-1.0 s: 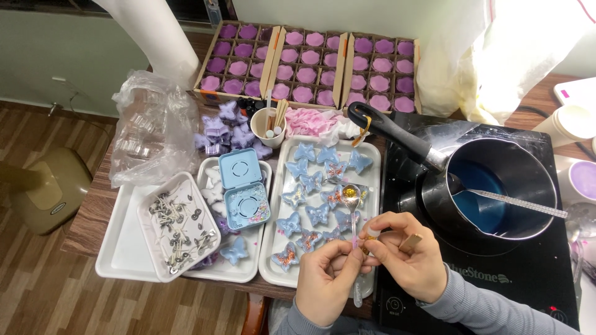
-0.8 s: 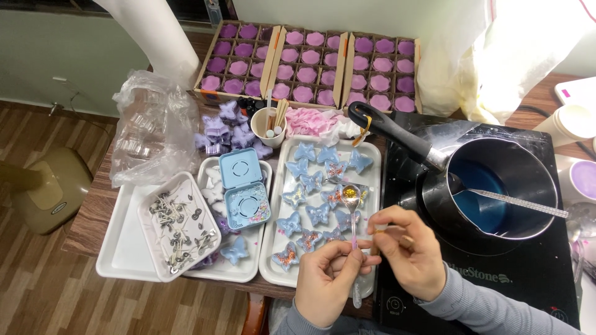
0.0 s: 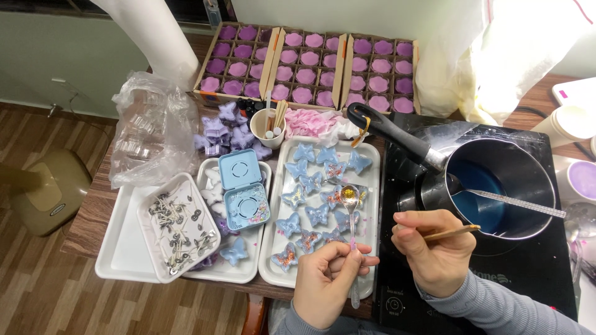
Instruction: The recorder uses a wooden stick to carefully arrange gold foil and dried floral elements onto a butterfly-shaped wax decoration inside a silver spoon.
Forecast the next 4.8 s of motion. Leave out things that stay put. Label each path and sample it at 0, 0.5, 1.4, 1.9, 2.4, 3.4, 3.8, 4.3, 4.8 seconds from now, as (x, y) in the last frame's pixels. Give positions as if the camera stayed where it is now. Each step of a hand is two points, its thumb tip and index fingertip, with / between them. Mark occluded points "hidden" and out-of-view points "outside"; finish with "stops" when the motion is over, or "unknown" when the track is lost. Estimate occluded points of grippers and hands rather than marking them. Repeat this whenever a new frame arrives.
silver spoon with gold glitter: (353, 238) (348, 238) (310, 210) (283, 197) (278, 186) (279, 187) (278, 186) (278, 188) (283, 189)
wooden stick: (445, 234) (420, 222) (363, 167) (303, 107) (276, 94) (274, 96) (293, 116) (299, 154) (307, 164)
gold glitter vial with white cap: hidden hidden (330, 171) (283, 115) (262, 116) stops
blue wax butterfly: (311, 182) (311, 182) (311, 182) (311, 182) (311, 182) (311, 182) (311, 182) (313, 176) (323, 183)
left hand: (357, 254)/(365, 257) (353, 252)/(361, 254) (315, 222)/(324, 224) (287, 207)/(297, 209) (280, 194)/(291, 196) (282, 195)/(293, 198) (282, 196)/(291, 200) (282, 196)/(291, 201) (286, 200)/(296, 204)
right hand: (404, 230)/(403, 217) (388, 222)/(384, 214) (333, 164)/(331, 142) (277, 114)/(280, 101) (263, 113)/(264, 99) (265, 112)/(263, 93) (288, 127)/(292, 119) (295, 166)/(307, 145) (315, 184)/(310, 151)

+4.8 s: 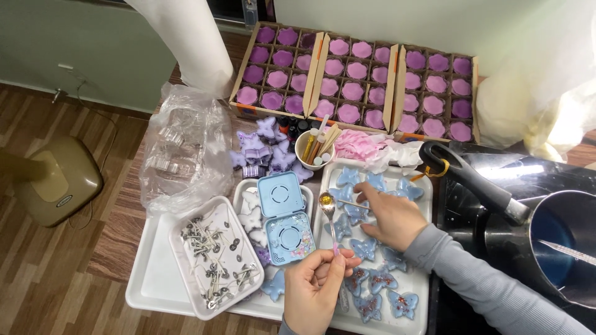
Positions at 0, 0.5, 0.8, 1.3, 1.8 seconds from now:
silver spoon with gold glitter: (334, 242) (345, 259) (366, 280) (416, 308) (437, 330)
wooden stick: (353, 204) (357, 206) (392, 220) (455, 269) (483, 292)
blue wax butterfly: (355, 207) (359, 208) (386, 221) (431, 259) (429, 269)
left hand: (340, 257)/(348, 259) (351, 276)/(360, 278) (372, 300)/(379, 304) (421, 332)/outside outside
right hand: (362, 227)/(358, 189) (364, 226)/(361, 188) (397, 243)/(398, 199) (460, 290)/(465, 250) (478, 315)/(491, 278)

